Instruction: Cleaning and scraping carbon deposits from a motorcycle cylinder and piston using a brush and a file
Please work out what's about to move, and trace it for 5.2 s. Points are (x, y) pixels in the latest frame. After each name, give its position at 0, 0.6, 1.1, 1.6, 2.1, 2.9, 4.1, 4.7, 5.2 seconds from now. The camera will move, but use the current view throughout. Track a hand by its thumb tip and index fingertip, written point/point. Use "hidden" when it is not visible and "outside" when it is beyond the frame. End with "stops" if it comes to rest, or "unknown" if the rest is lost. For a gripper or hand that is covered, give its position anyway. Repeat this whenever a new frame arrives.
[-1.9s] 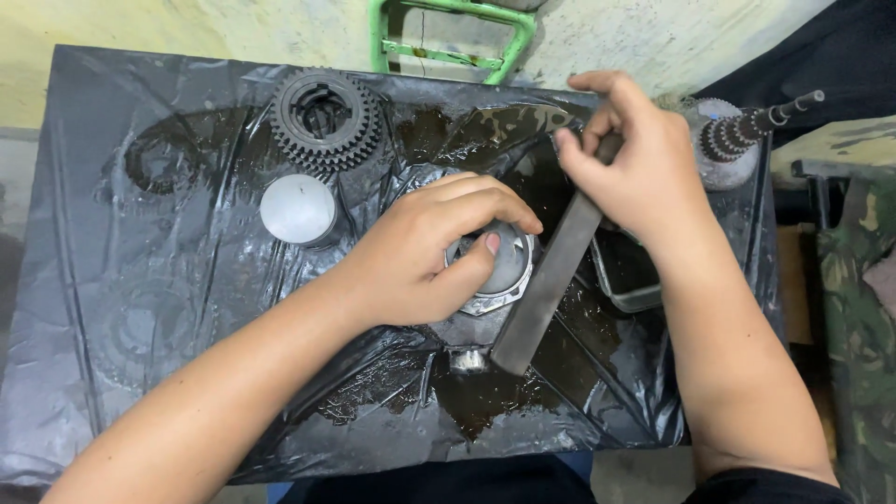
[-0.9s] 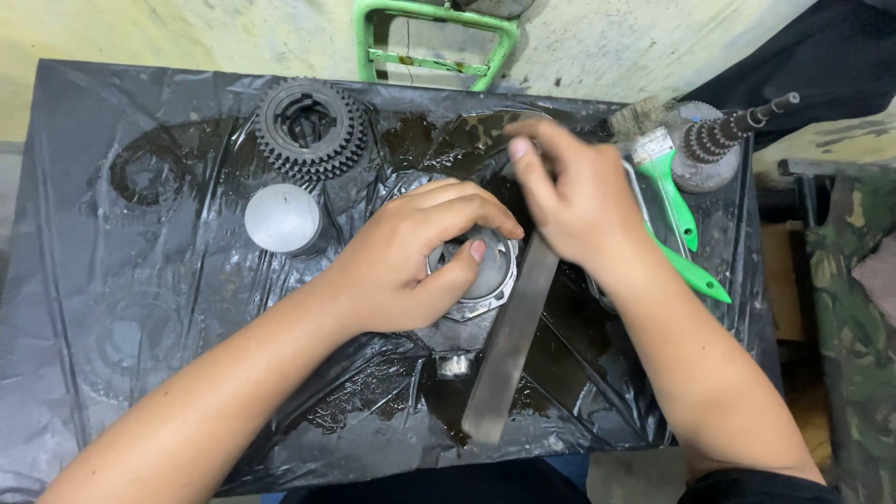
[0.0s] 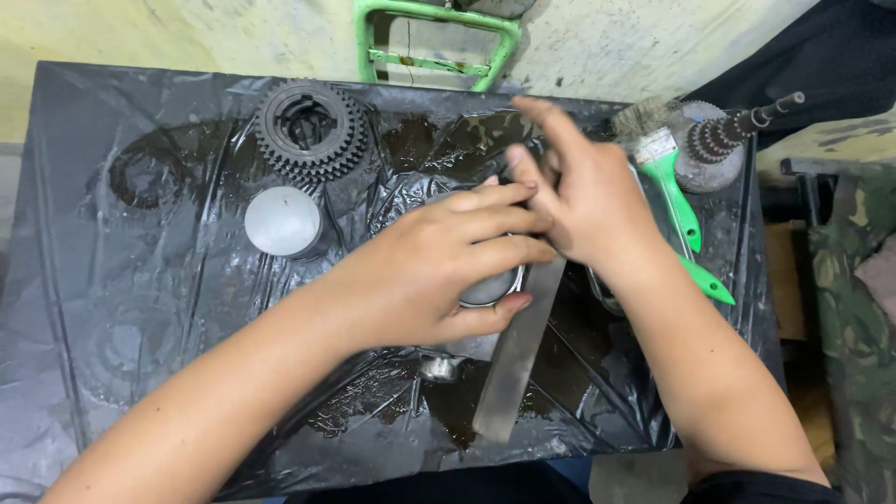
flat metal file: (528, 311) (546, 280) (536, 296) (528, 315) (537, 304) (538, 307) (541, 311) (563, 265) (570, 251)
motorcycle cylinder block: (462, 273) (469, 270) (473, 272) (472, 273) (467, 276) (477, 275) (470, 280) (481, 287) (489, 283)
left hand: (522, 303)/(549, 256) (534, 272)/(520, 210) (532, 292)/(541, 236) (529, 291)/(547, 243) (513, 314)/(553, 293) (532, 291)/(541, 206) (531, 298)/(530, 261) (539, 295)/(534, 270) (543, 280)/(538, 262)
right hand: (513, 154)/(510, 109) (552, 123)/(545, 69) (551, 138)/(542, 87) (536, 165)/(516, 130) (536, 154)/(510, 116) (539, 152)/(527, 113) (535, 156)/(581, 207) (577, 115)/(609, 181) (594, 107)/(637, 163)

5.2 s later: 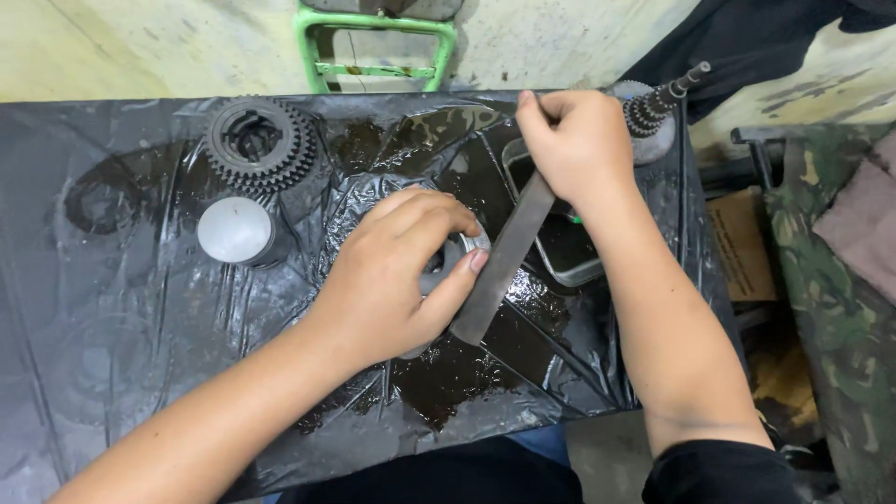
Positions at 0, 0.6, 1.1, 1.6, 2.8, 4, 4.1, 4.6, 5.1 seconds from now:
flat metal file: (521, 231) (497, 273) (495, 284) (510, 256) (506, 257) (503, 247) (501, 252) (504, 262) (510, 247)
left hand: (479, 254)/(475, 239) (461, 254)/(478, 235) stops
right hand: (525, 94)/(569, 141) (475, 134)/(511, 184) (473, 137)/(525, 178) (504, 111)/(557, 160) (490, 146)/(545, 169) (473, 146)/(518, 171) (469, 149)/(512, 177) (469, 153)/(525, 194) (480, 137)/(520, 180)

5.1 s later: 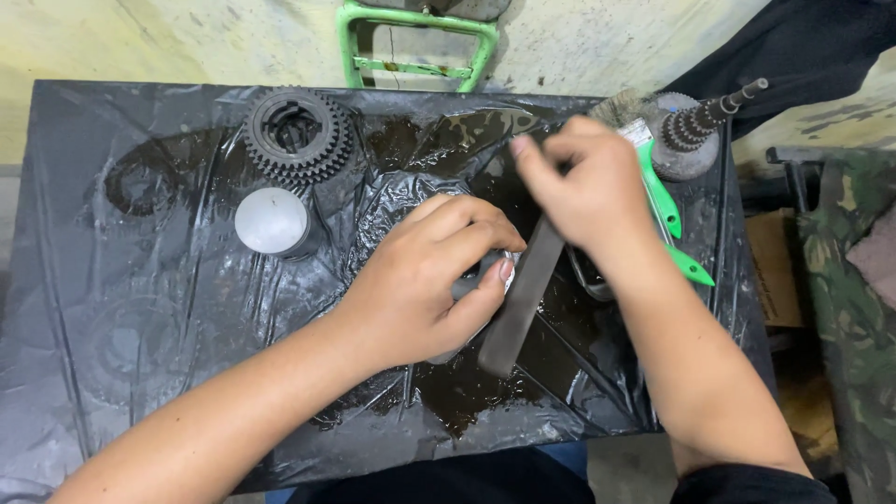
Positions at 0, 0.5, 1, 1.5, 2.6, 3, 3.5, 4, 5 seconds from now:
flat metal file: (542, 256) (548, 241) (545, 253) (556, 245) (552, 268) (531, 293) (551, 258) (549, 257) (552, 248)
left hand: (506, 262)/(516, 249) (504, 263)/(515, 247) (514, 271)/(519, 248) (524, 327)/(517, 240) (518, 300)/(519, 245) (521, 287)/(520, 248) (525, 311)/(523, 233) (523, 300)/(521, 233) (517, 281)/(519, 236)
right hand: (519, 141)/(557, 188) (537, 121)/(583, 170) (529, 133)/(569, 178) (540, 148)/(574, 179) (542, 231)/(571, 234) (517, 253)/(546, 247) (524, 236)/(565, 224) (536, 243)/(522, 226) (546, 223)/(540, 199)

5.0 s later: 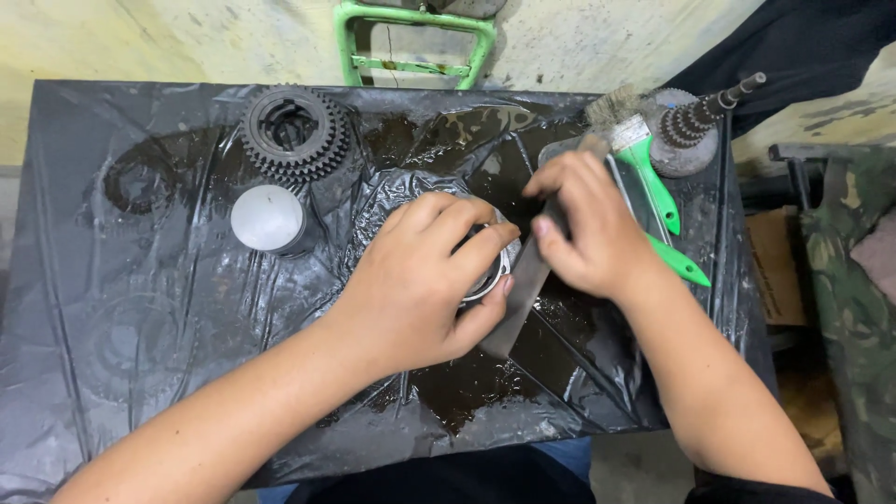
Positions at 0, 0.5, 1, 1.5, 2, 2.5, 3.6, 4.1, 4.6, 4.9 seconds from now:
left hand: (508, 277)/(510, 233) (508, 279)/(511, 233) (508, 277)/(510, 234) (507, 276)/(512, 234) (508, 277)/(510, 234) (505, 277)/(509, 234) (509, 278)/(511, 235) (505, 279)/(510, 234) (506, 278)/(509, 235) (524, 412)/(536, 259)
right hand: (539, 220)/(534, 197) (546, 208)/(537, 173) (523, 245)/(556, 234) (521, 246)/(579, 252) (526, 247)/(563, 252) (534, 294)/(573, 242) (570, 204)/(575, 215) (589, 205)/(578, 214) (550, 201)/(592, 217) (552, 202)/(587, 227)

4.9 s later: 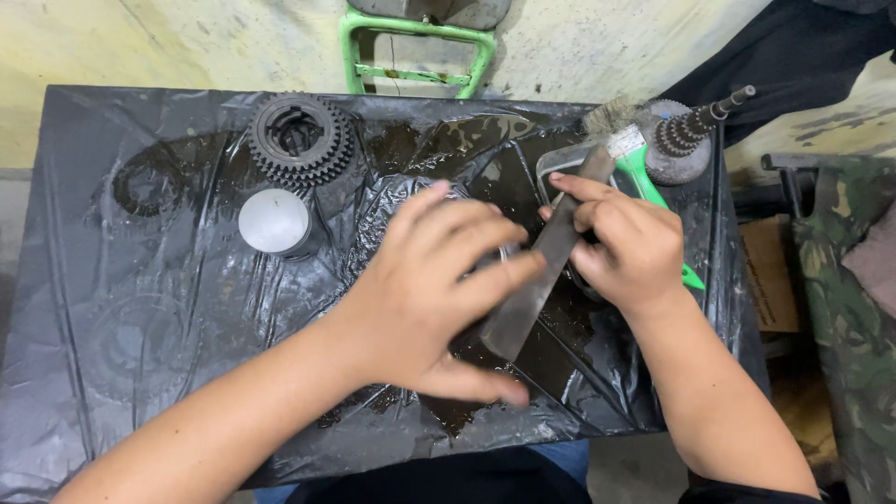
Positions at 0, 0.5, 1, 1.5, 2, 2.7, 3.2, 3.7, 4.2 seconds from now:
flat metal file: (552, 249) (561, 235) (569, 212) (553, 212) (544, 222) (539, 218) (545, 228) (545, 214) (538, 235)
left hand: (525, 409)/(536, 262) (533, 352)/(535, 268) (524, 313)/(528, 249) (525, 305)/(537, 253) (523, 311)/(537, 272) (521, 315)/(537, 275) (480, 330)/(531, 264) (479, 314)/(526, 272) (492, 289)/(518, 264)
right hand: (550, 208)/(584, 232) (565, 195)/(598, 207) (569, 202)/(590, 156) (549, 228)/(572, 171) (595, 233)/(547, 167) (568, 245)/(538, 162) (539, 261)/(521, 197) (539, 239)/(523, 183) (529, 243)/(511, 200)

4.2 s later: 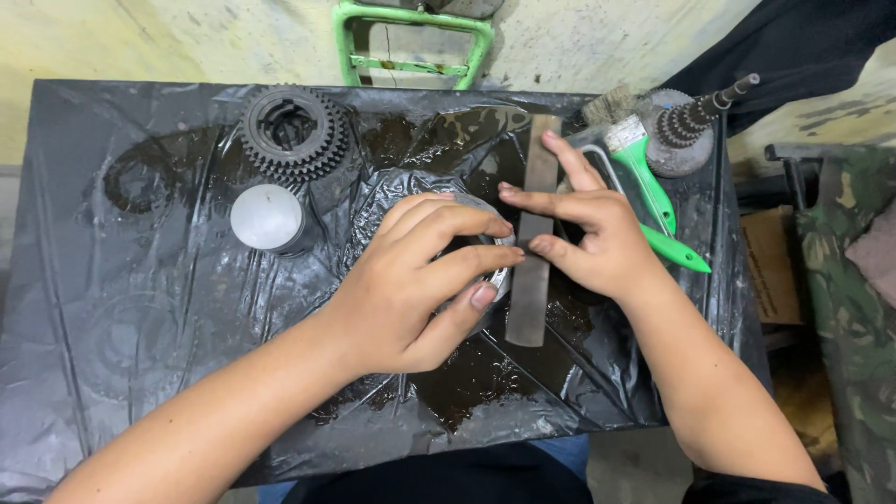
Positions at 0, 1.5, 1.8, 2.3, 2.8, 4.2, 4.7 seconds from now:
flat metal file: (536, 230) (541, 226) (545, 216) (543, 237) (551, 230) (535, 252) (552, 226)
left hand: (488, 286)/(515, 260) (490, 267)/(509, 245) (490, 266)/(508, 244) (484, 263)/(508, 243) stops
right hand: (528, 237)/(509, 194) (522, 241)/(525, 194) (534, 225)/(533, 189) (524, 253)/(531, 209) (536, 240)/(542, 202) (518, 263)/(521, 221) (539, 229)/(542, 195)

